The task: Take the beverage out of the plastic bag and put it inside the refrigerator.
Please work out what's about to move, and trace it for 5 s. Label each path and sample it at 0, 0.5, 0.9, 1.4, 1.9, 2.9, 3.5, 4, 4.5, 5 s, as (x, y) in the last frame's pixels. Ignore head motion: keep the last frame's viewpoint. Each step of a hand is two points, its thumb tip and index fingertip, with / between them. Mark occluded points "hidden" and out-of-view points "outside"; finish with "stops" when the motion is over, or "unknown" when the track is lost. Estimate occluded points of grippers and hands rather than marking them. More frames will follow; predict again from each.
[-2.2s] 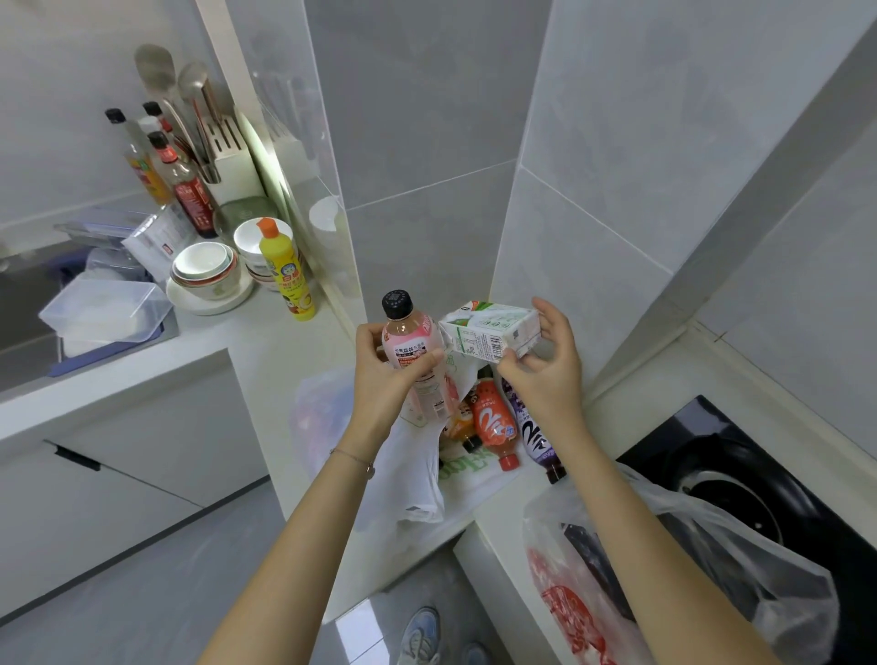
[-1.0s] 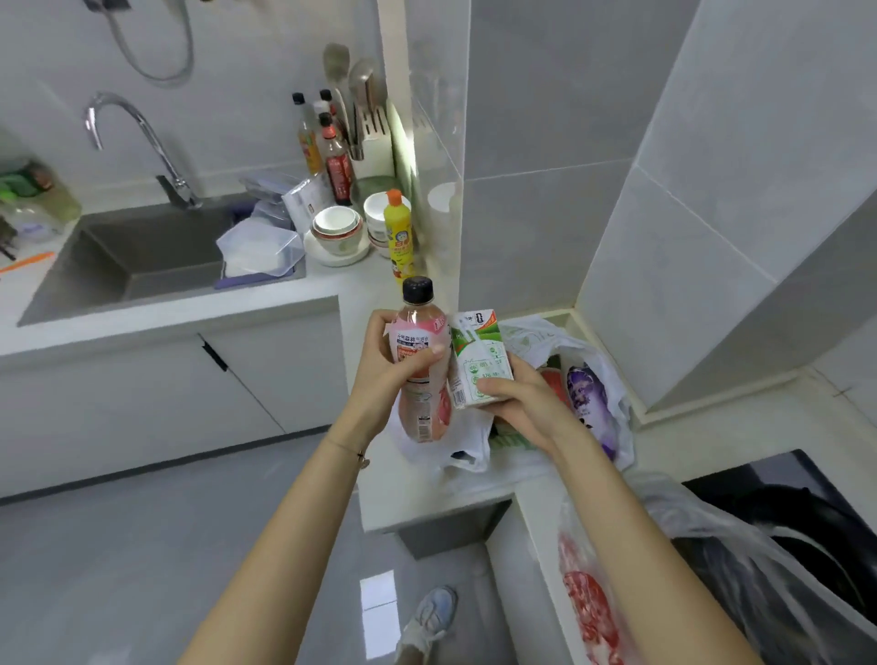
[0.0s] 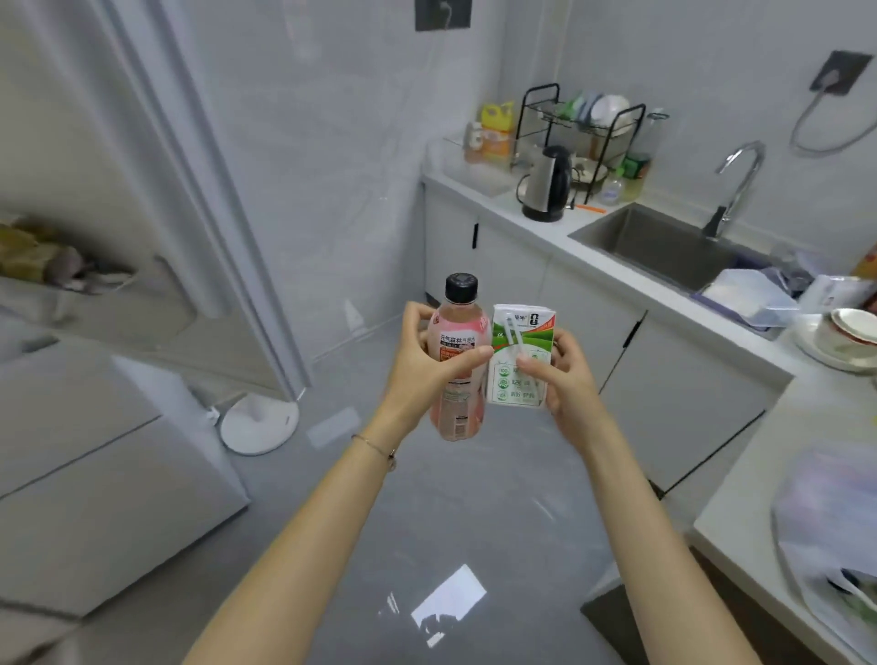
pink drink bottle with black cap: (459, 361) (74, 430) outside outside outside outside outside outside outside outside
green and white drink carton: (521, 355) (198, 396) outside outside outside outside outside outside outside outside
left hand: (492, 350)/(447, 324) (101, 412)/(88, 382) outside outside outside outside outside outside outside outside
right hand: (516, 363)/(524, 337) (174, 410)/(215, 364) outside outside outside outside outside outside outside outside

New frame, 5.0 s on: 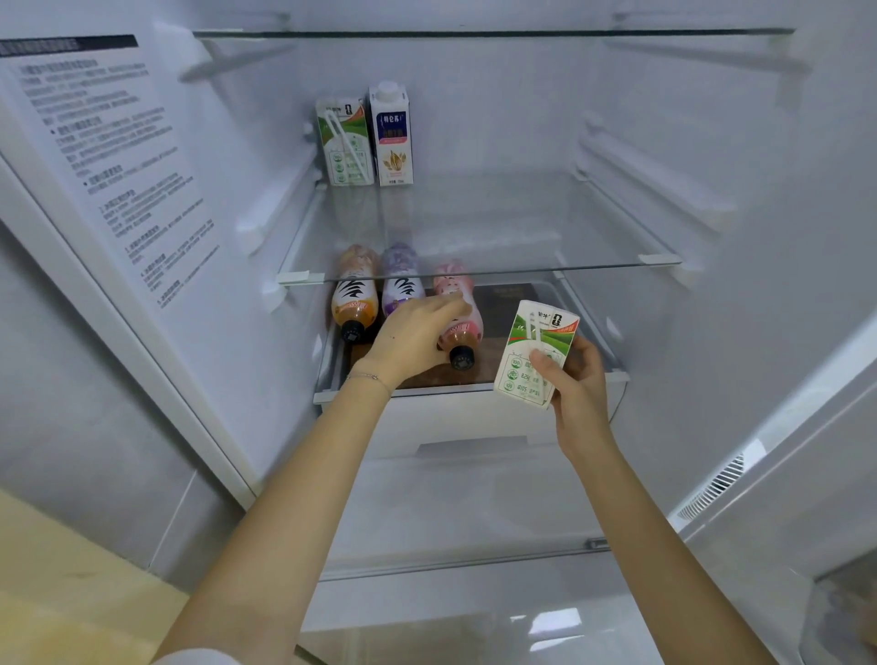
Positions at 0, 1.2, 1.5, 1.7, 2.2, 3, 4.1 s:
pink drink bottle with black cap: (458, 313) (445, 283) (440, 293) stops
green and white drink carton: (536, 354) (523, 346) (522, 335) (527, 299) (460, 166) (448, 147) (422, 138)
left hand: (449, 348)/(464, 305) (468, 322)/(439, 273) (472, 316)/(467, 303) (449, 256)/(444, 228) (432, 229)/(400, 191) (427, 200)/(400, 161) (441, 236)/(415, 185)
right hand: (530, 354)/(552, 333) (514, 356)/(536, 319) (516, 349)/(535, 303) (518, 316)/(546, 265) (443, 170)/(487, 143) (448, 164)/(468, 163) (441, 219)/(467, 173)

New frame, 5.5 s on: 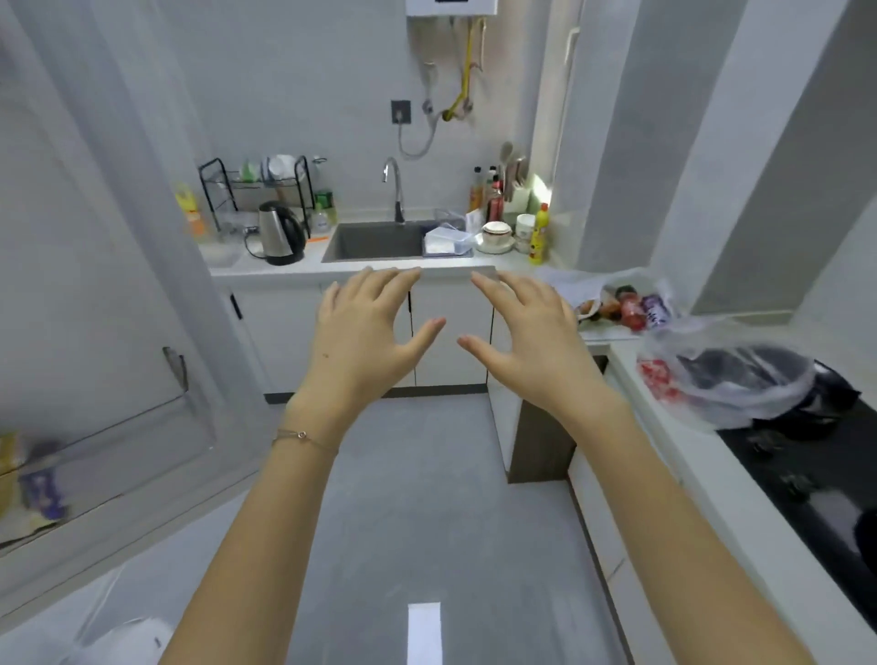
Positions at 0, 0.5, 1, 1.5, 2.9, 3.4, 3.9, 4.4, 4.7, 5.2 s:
red watermelon drink bottle: (630, 308) (630, 308) (630, 308) (630, 308) (628, 302) (641, 277) stops
left hand: (440, 314)/(416, 268) (563, 265)/(552, 241) (599, 251)/(593, 240) (626, 258)/(618, 253) (611, 296)/(619, 278) (639, 290)/(643, 270) stops
right hand: (460, 330)/(476, 264) (590, 285)/(607, 252) (626, 271)/(645, 249) (640, 279)/(655, 264) (620, 315)/(636, 300) (633, 276)/(646, 273) (662, 303)/(667, 307) (656, 328)/(668, 321) (657, 304)/(674, 304) (669, 280)/(676, 284)

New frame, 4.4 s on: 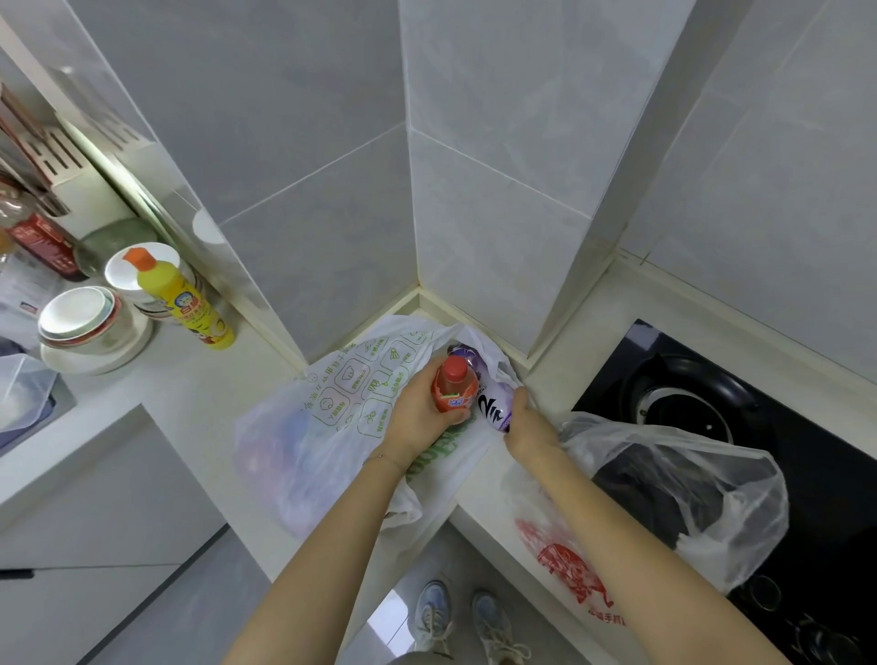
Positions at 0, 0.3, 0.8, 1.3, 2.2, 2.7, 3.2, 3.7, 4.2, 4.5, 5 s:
red watermelon drink bottle: (454, 387) (455, 386) (455, 388) (449, 406) outside hidden hidden hidden hidden hidden hidden
purple drink bottle with black cap: (489, 395) (491, 382) (504, 380) (494, 394) outside hidden hidden hidden hidden hidden hidden
left hand: (471, 415)/(459, 364) (475, 414)/(457, 374) (476, 417)/(456, 370) (474, 428)/(446, 396) unknown
right hand: (510, 432)/(516, 401) (500, 407)/(519, 383) (506, 373)/(524, 380) (474, 419)/(504, 380) outside unknown

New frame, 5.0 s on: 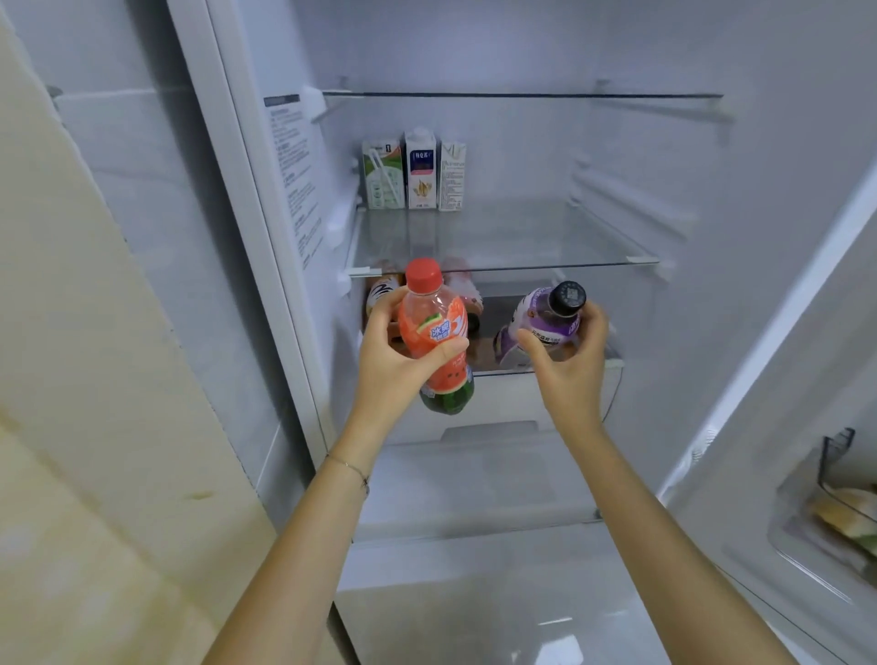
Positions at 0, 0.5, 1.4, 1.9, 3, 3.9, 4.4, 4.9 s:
red watermelon drink bottle: (436, 337) (446, 322) (445, 320) (465, 322) (597, 310) (545, 299) (532, 291) (527, 287)
purple drink bottle with black cap: (539, 326) (512, 311) (496, 293) (499, 292) (513, 288) (494, 288) stops
left hand: (462, 344)/(418, 292) (474, 326)/(434, 274) (472, 327)/(433, 278) (487, 329)/(456, 275) (528, 309)/(519, 283) (510, 330)/(508, 286) stops
right hand: (515, 336)/(563, 299) (498, 334)/(531, 293) (483, 326)/(518, 302) (493, 316)/(510, 288) (592, 292)/(613, 271) (535, 313)/(558, 285) (526, 323)/(545, 289) (511, 329)/(538, 279)

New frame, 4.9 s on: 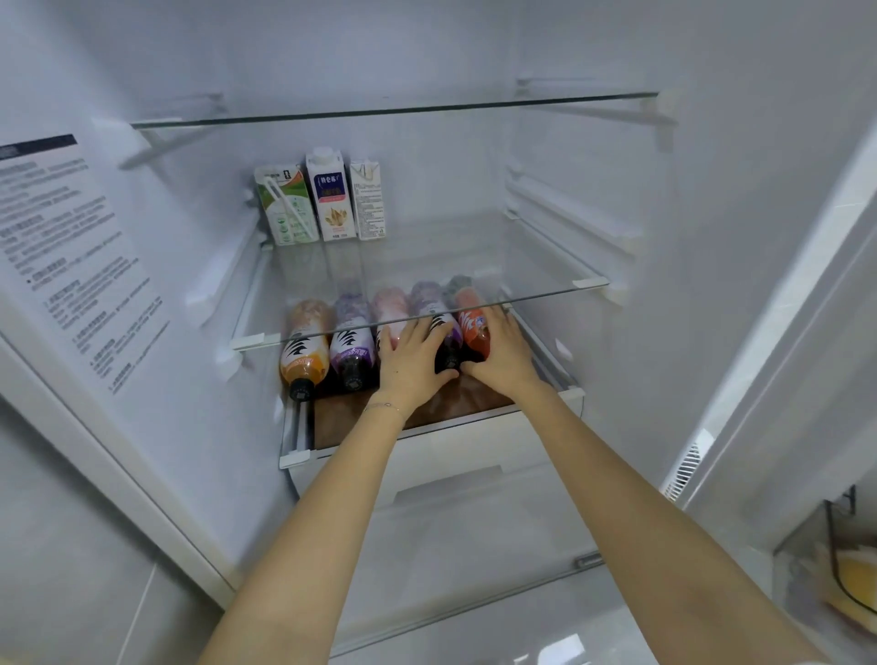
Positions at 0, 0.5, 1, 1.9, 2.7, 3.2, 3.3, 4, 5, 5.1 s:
left hand: (455, 368)/(447, 318) (478, 400)/(461, 339) (800, 624)/(750, 471) unknown
right hand: (457, 368)/(481, 306) (505, 408)/(518, 344) outside unknown

